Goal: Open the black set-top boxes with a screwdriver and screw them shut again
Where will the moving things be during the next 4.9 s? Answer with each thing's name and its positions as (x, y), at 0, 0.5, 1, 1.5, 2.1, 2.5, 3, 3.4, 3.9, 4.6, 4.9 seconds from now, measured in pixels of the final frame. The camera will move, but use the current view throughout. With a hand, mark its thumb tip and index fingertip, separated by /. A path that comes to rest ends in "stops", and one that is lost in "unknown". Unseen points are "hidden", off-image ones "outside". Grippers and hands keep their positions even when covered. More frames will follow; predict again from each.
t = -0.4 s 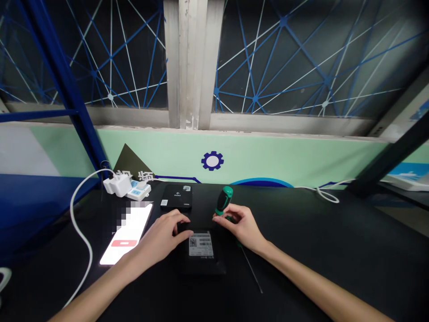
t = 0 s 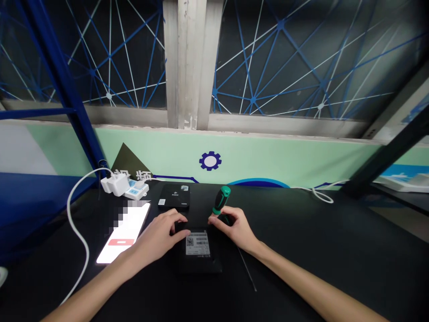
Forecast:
green and black screwdriver: (218, 207) (210, 205) (216, 206) (216, 207) (216, 208) (216, 207) (216, 208) (216, 208) (215, 208) (226, 199) (224, 199)
left hand: (189, 229)/(188, 224) (190, 229)/(189, 225) (188, 228)/(187, 225) (187, 227)/(185, 226) (187, 228)/(184, 226) (188, 228)/(185, 227) (187, 228)/(184, 226) (192, 225)/(185, 225) (191, 227)/(184, 227) (187, 231)/(175, 235) (179, 232)/(165, 243)
right hand: (209, 218)/(212, 224) (205, 216)/(209, 221) (210, 218)/(210, 224) (209, 220)/(209, 223) (209, 219)/(214, 225) (208, 218)/(216, 223) (212, 218)/(209, 222) (211, 218)/(212, 224) (211, 219)/(209, 223) (217, 211)/(219, 213) (217, 210)/(218, 213)

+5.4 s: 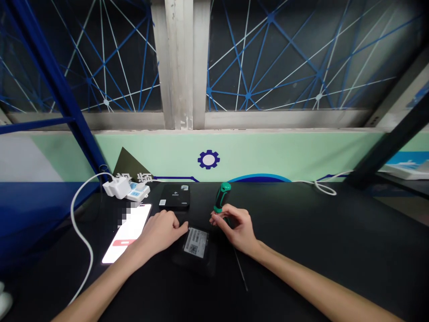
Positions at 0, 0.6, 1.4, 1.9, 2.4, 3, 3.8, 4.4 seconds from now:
left hand: (188, 223)/(172, 242) (187, 222)/(172, 241) (186, 222)/(183, 225) stops
right hand: (213, 215)/(216, 221) (212, 213)/(213, 216) (210, 214)/(216, 219) (209, 212)/(207, 212) (208, 214)/(206, 217) (209, 213)/(211, 220) (209, 214)/(207, 219) (211, 215)/(208, 219)

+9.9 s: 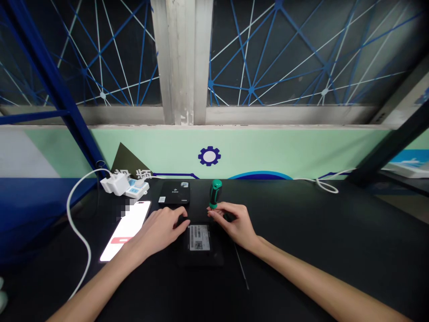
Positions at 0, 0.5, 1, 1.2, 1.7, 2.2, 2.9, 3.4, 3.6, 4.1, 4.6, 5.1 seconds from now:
green and black screwdriver: (214, 201) (224, 198) (224, 197) (223, 198) (222, 201) (216, 207) (218, 204) (216, 207) stops
left hand: (187, 220)/(185, 221) (189, 223)/(177, 227) (184, 220)/(173, 232) (189, 218)/(191, 204) (187, 218)/(186, 215) stops
right hand: (209, 212)/(209, 214) (216, 207)/(216, 212) (216, 206)/(216, 213) (216, 209)/(217, 216) (214, 212)/(217, 221) (212, 217)/(214, 225) (211, 216)/(213, 218) (208, 218)/(215, 225) (209, 217)/(213, 223) (211, 216)/(213, 225) (211, 216)/(211, 218) (210, 217)/(217, 224)

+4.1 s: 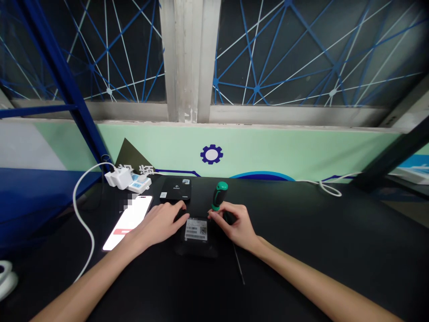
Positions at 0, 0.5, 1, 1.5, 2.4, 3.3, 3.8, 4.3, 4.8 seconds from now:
green and black screwdriver: (217, 203) (215, 200) (215, 203) (215, 202) (216, 202) (215, 204) (216, 204) (215, 202) (223, 194)
right hand: (211, 212)/(213, 221) (211, 212)/(211, 214) (210, 213)/(216, 220) (211, 213)/(209, 219) (212, 212)/(211, 217) (210, 212)/(216, 217) (212, 213)/(209, 218) (210, 212)/(213, 218) (218, 205)/(220, 197)

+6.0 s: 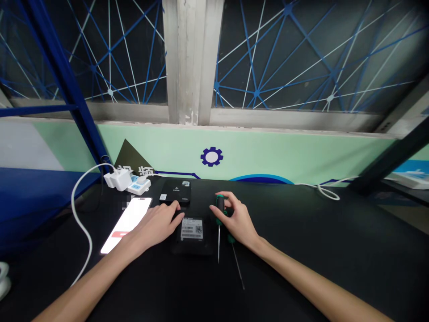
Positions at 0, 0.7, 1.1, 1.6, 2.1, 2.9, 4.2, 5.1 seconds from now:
black set-top box: (192, 233) (192, 233) (192, 233) (193, 231) (195, 218) (190, 224) (188, 230) (190, 231)
green and black screwdriver: (219, 217) (225, 244) stops
left hand: (182, 212)/(179, 213) (183, 213)/(179, 214) (185, 213)/(179, 215) (188, 209)/(181, 208) (176, 192)/(177, 197) (181, 201)/(178, 213) (190, 217)/(181, 207) (188, 222)/(180, 212)
right hand: (212, 206)/(216, 198) (220, 219)/(219, 220) (213, 218)/(212, 216) (203, 244)/(205, 211) (206, 222)/(209, 200) (208, 239)/(205, 232) (215, 226)/(215, 220) (222, 224)/(223, 221)

